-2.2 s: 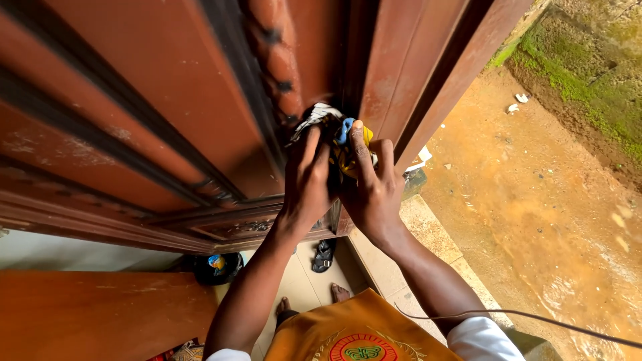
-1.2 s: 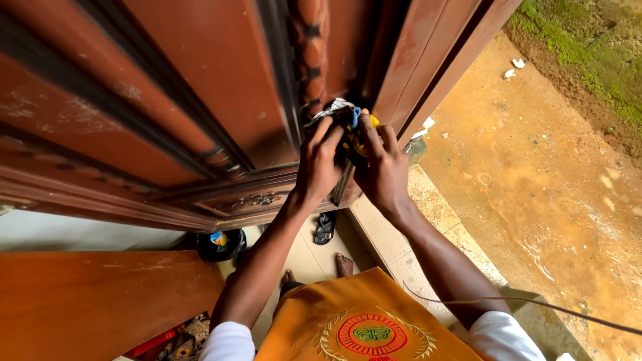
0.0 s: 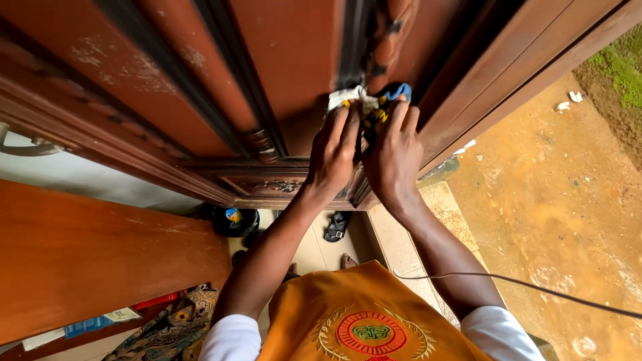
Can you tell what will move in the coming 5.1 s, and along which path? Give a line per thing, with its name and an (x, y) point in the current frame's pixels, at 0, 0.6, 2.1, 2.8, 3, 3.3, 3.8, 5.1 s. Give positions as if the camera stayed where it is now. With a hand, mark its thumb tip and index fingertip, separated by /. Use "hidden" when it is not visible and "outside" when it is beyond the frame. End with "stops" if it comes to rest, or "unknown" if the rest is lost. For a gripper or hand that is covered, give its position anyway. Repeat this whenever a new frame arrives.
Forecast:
yellow, blue and white patterned cloth: (371, 108) (365, 128) (402, 129) (429, 124) (428, 127) (424, 133) (412, 150) (363, 155)
left hand: (354, 131)/(356, 103) (348, 146)/(352, 135) (374, 141)/(386, 115) (401, 135)/(415, 109) (399, 138)/(415, 109) (393, 149)/(411, 113) (389, 161)/(402, 134) (351, 170)/(347, 151)
right hand: (366, 134)/(402, 98) (360, 146)/(386, 124) (399, 149)/(429, 122) (416, 137)/(459, 121) (412, 139)/(458, 124) (408, 147)/(452, 130) (397, 164)/(435, 148) (361, 170)/(377, 154)

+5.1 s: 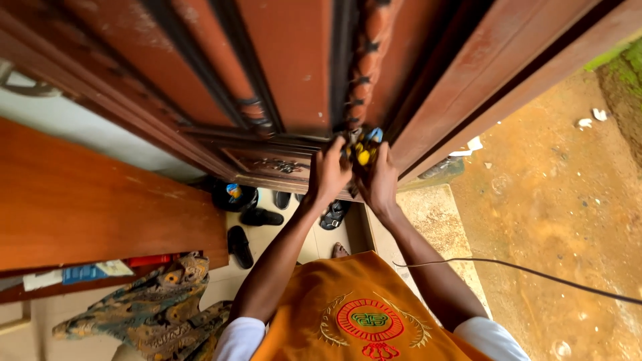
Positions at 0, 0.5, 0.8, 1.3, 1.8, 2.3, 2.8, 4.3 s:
yellow, blue and white patterned cloth: (361, 147) (334, 119) (306, 103) (247, 104) (190, 90) (194, 112) (203, 139) (255, 265)
left hand: (347, 162)/(346, 142) (314, 135)/(313, 111) (296, 131)/(284, 98) (246, 146)/(229, 112) (199, 138)/(169, 96) (208, 148)/(196, 121) (216, 166)/(200, 141) (234, 311)/(215, 305)
right hand: (356, 163)/(375, 149) (325, 135)/(355, 107) (307, 125)/(326, 87) (255, 134)/(255, 89) (210, 113)/(196, 71) (208, 138)/(185, 95) (207, 155)/(197, 123) (254, 252)/(237, 262)

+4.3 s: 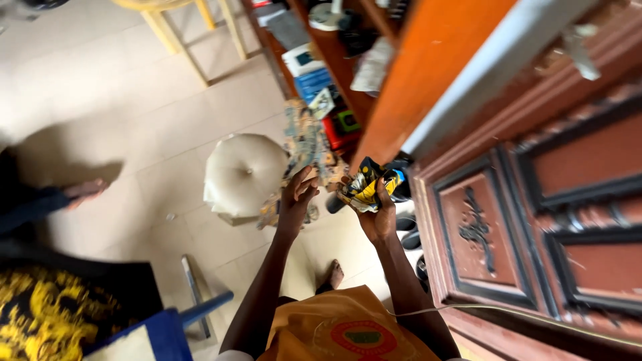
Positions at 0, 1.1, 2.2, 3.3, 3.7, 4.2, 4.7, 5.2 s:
yellow, blue and white patterned cloth: (369, 187) (299, 279) (306, 306) (308, 333) (302, 335) (280, 312) (241, 287) (185, 296)
left hand: (314, 186)/(307, 168) (338, 324)/(324, 278) (299, 300)/(297, 290) (296, 337)/(289, 327) (294, 347)/(287, 333) (254, 314)/(264, 312) (236, 301)/(217, 278) (182, 296)/(181, 291)
right hand: (384, 181)/(362, 170) (293, 300)/(291, 279) (303, 306)/(295, 285) (305, 326)/(299, 323) (301, 319)/(290, 319) (286, 279)/(286, 276) (242, 281)/(246, 262) (184, 288)/(187, 279)

